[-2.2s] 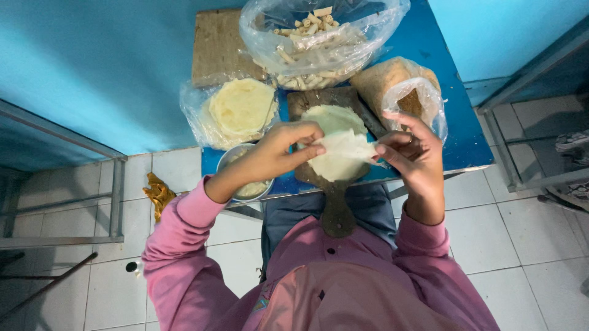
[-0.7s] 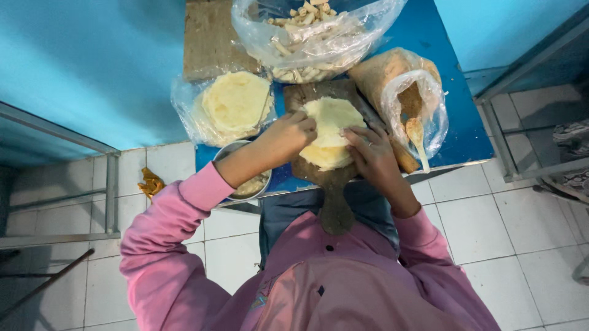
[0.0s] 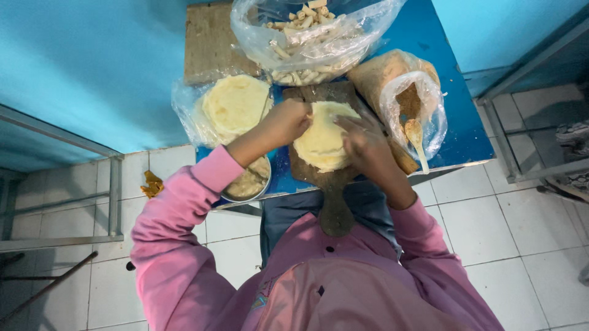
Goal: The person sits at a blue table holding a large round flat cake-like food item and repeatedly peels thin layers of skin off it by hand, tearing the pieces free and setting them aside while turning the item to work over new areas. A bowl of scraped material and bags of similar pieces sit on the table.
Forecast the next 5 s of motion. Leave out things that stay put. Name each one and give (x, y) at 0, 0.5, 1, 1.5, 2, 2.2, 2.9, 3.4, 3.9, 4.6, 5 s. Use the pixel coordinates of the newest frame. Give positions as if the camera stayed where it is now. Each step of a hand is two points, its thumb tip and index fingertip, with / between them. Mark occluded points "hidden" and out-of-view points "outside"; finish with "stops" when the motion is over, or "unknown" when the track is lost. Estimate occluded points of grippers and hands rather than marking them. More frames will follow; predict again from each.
thin round yellowish pastry wrapper: (237, 105) (237, 105) (237, 105) (236, 102) (249, 104) (290, 173) (331, 176) (335, 190) (329, 184) (327, 203) (315, 206)
left hand: (311, 121)/(308, 118) (312, 113)/(307, 115) (300, 108)/(303, 96) (262, 122)/(251, 101) (222, 78)/(226, 80) (287, 146)/(288, 141) (336, 184)/(327, 180) (335, 190)/(330, 190) (313, 181)/(312, 188) (331, 193)/(332, 188) (298, 191)/(309, 179)
right hand: (341, 136)/(335, 118) (329, 146)/(329, 115) (329, 147)/(331, 117) (334, 169)/(333, 137) (338, 160)/(349, 129) (333, 180)/(358, 125) (346, 193)/(362, 179) (337, 200)/(373, 166) (362, 179)/(382, 149) (339, 191)/(350, 169) (358, 179)/(372, 151)

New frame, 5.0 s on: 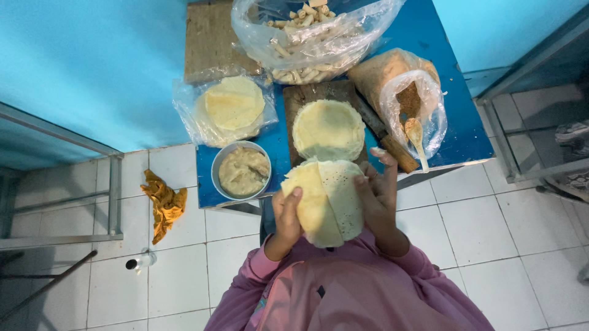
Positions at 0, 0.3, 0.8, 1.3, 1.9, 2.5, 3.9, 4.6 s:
thin round yellowish pastry wrapper: (315, 204) (287, 195) (220, 221) (220, 220) (209, 222) (249, 223) (247, 225) (294, 211)
thin round pale pastry wrapper: (346, 198) (359, 182) (365, 102) (331, 128) (335, 124) hidden hidden hidden
thin round pale pastry wrapper: (234, 103) (234, 103) (234, 103) (234, 103) (235, 101) (319, 129) (324, 136) (326, 134)
left hand: (298, 189)/(309, 178) (254, 200)/(265, 174) (184, 230)/(196, 197) (185, 229)/(195, 195) (176, 233)/(179, 199) (235, 233)/(232, 212) (234, 230)/(236, 217) (287, 199)/(296, 197)
right hand: (358, 178)/(371, 150) (390, 168)/(406, 148) (357, 117)/(366, 99) (310, 156)/(300, 140) (240, 125)/(210, 111) (310, 88)/(295, 52) (331, 143)/(322, 130) (348, 157)/(340, 136)

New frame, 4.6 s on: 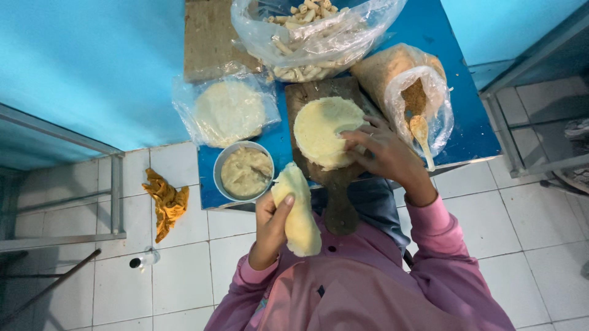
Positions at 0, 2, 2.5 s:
thin round yellowish pastry wrapper: (297, 210) (235, 254) (234, 255)
left hand: (290, 197)/(299, 196) (223, 247)/(223, 249) (218, 246)/(218, 249)

